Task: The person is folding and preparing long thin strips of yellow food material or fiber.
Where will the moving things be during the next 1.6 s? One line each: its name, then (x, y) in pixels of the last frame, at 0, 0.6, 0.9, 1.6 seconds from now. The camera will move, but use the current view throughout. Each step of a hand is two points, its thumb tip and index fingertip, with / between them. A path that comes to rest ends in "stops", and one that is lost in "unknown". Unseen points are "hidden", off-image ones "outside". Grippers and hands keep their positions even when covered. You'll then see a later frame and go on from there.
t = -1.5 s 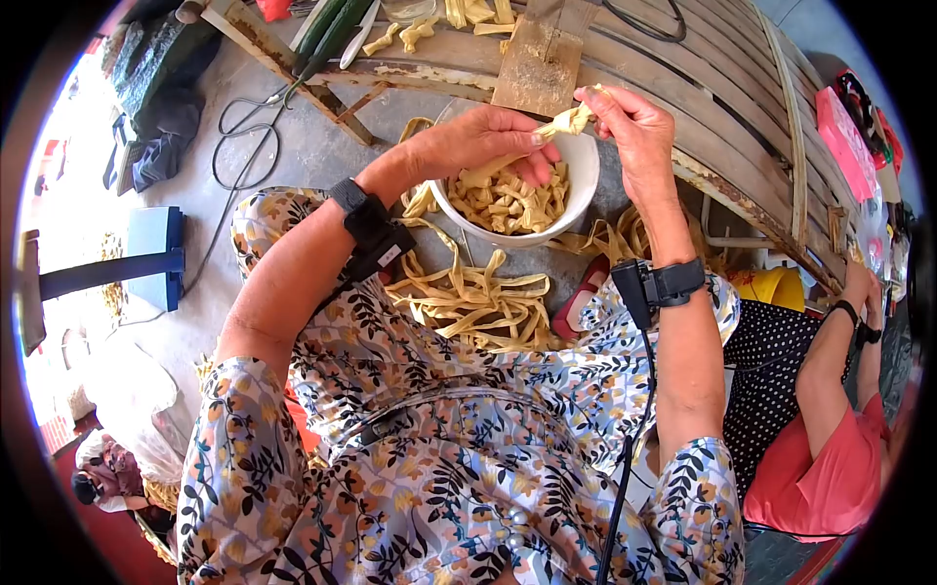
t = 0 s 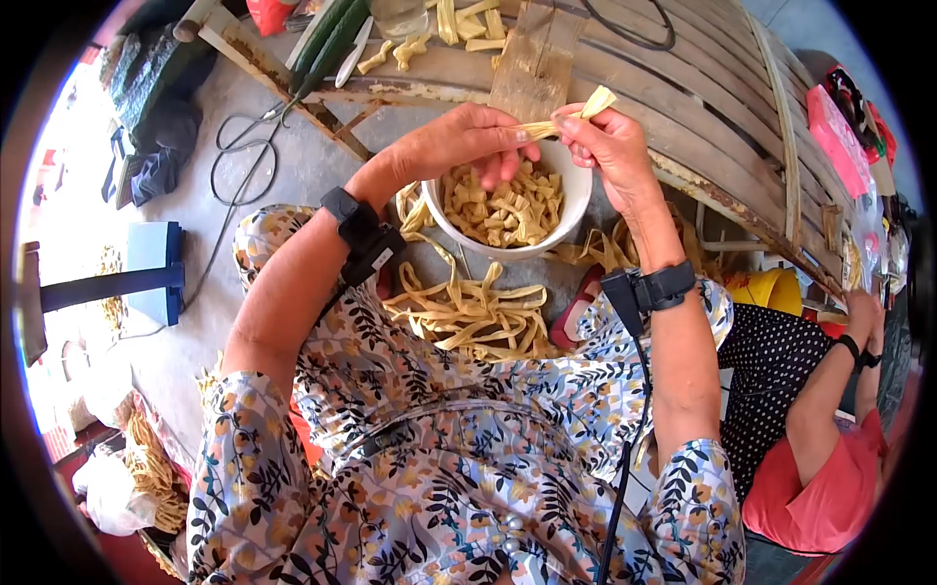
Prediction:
knotted yellow tofu skin strip: (565, 124) (575, 38) (577, 33) (573, 41)
left hand: (526, 137)/(529, 161) (519, 27)/(515, 41) stops
right hand: (565, 119)/(558, 116) (588, 32)/(583, 42) (590, 26)/(588, 38) (579, 35)/(576, 46)

